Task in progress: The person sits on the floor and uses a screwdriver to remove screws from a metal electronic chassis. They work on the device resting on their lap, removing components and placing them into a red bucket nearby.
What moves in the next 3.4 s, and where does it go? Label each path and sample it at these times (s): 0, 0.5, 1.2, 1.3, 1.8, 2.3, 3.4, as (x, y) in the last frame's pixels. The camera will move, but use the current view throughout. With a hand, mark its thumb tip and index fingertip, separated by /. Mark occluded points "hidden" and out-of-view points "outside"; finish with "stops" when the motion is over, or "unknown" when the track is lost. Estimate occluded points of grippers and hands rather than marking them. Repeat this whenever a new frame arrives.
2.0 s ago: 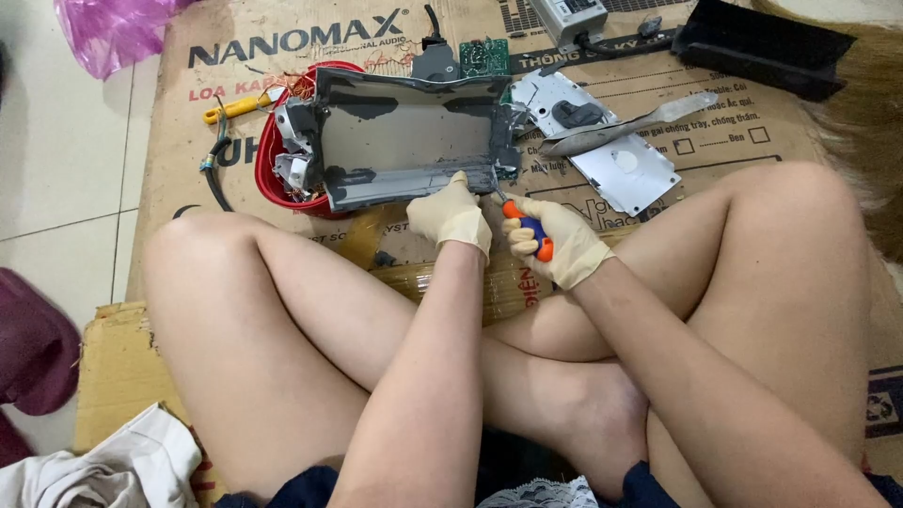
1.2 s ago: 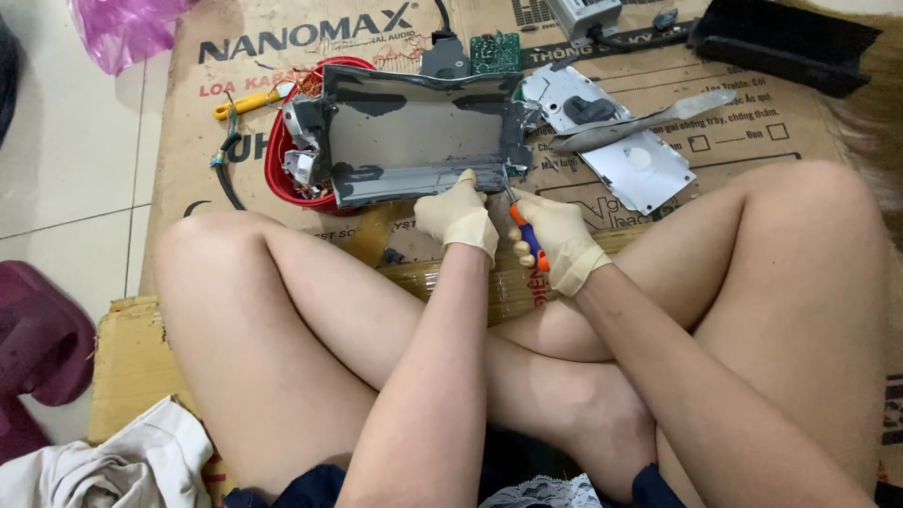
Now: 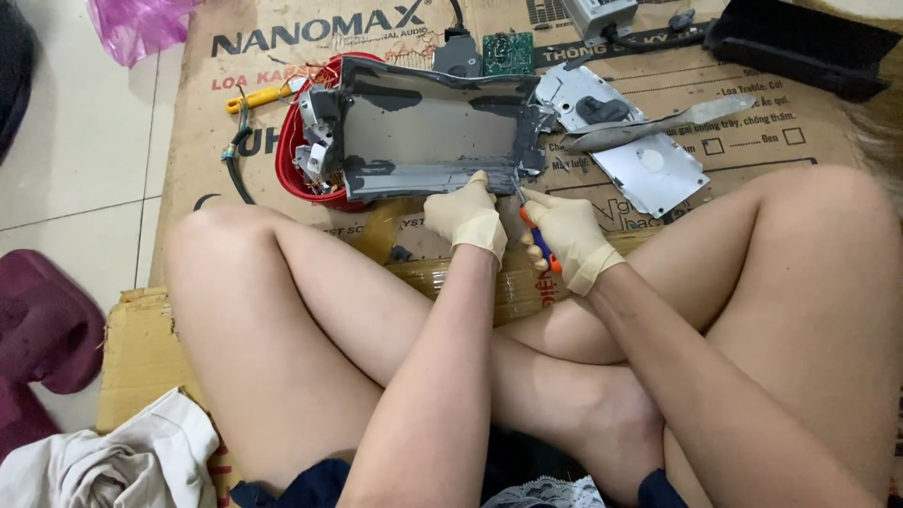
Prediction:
left hand: (480, 170)/(478, 194) (485, 173)/(476, 198) (487, 173)/(462, 199) (488, 174)/(460, 199) (503, 173)/(453, 198) (487, 174)/(463, 198) (436, 176)/(404, 186)

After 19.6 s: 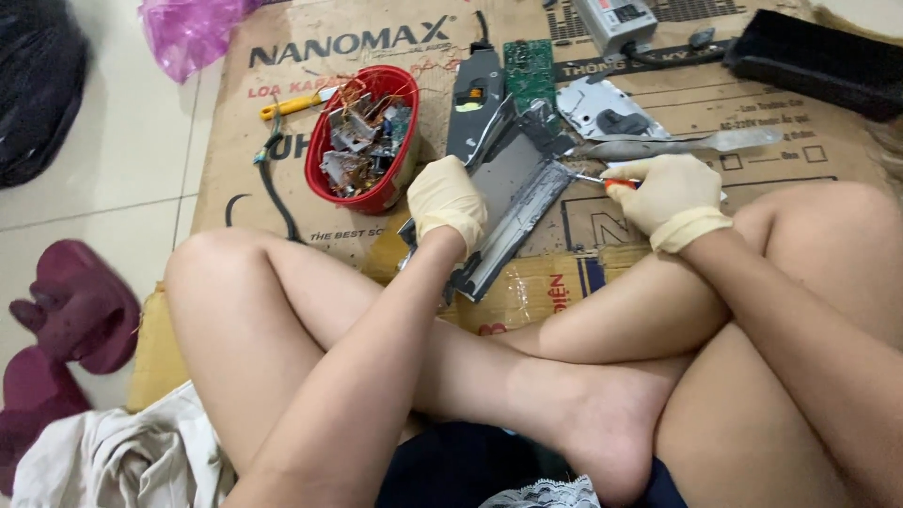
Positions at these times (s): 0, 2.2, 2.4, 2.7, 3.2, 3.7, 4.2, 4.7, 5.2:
orange and blue screwdriver: (621, 183) (610, 205) (602, 212) (611, 202) (592, 208) (597, 204) (622, 179) (579, 206) (607, 185)
right hand: (614, 194)/(614, 177) (604, 213)/(602, 190) (601, 213)/(592, 196) (603, 211)/(601, 192) (589, 215)/(585, 194) (595, 200)/(588, 186) (621, 188)/(626, 173) (580, 217)/(577, 205) (600, 196)/(608, 177)

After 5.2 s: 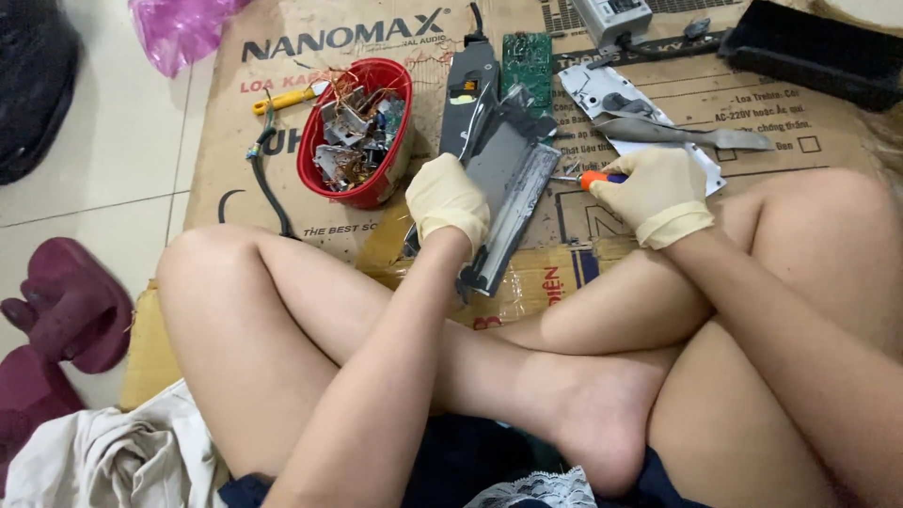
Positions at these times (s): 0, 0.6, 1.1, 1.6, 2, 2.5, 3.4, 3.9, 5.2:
gray metal chassis: (497, 190) (511, 176) (519, 177) (518, 177) (516, 179) (514, 178) (474, 168) (483, 163) (493, 155)
orange and blue screwdriver: (601, 179) (597, 180) (580, 188) (581, 187) (593, 180) (587, 188) (566, 211) (586, 192) (562, 231)
left hand: (465, 194)/(458, 180) (492, 181)/(493, 177) (495, 175)/(500, 179) (492, 177)/(498, 181) (486, 174)/(493, 177) (481, 170)/(489, 173) (485, 210)/(433, 219) (496, 229)/(455, 228) (513, 223)/(480, 228)
right hand: (594, 190)/(603, 171) (590, 189)/(594, 167) (581, 189)/(573, 171) (581, 189)/(574, 173) (585, 185)/(584, 172) (580, 189)/(578, 176) (575, 219)/(567, 207) (576, 204)/(571, 181) (559, 243)/(568, 237)

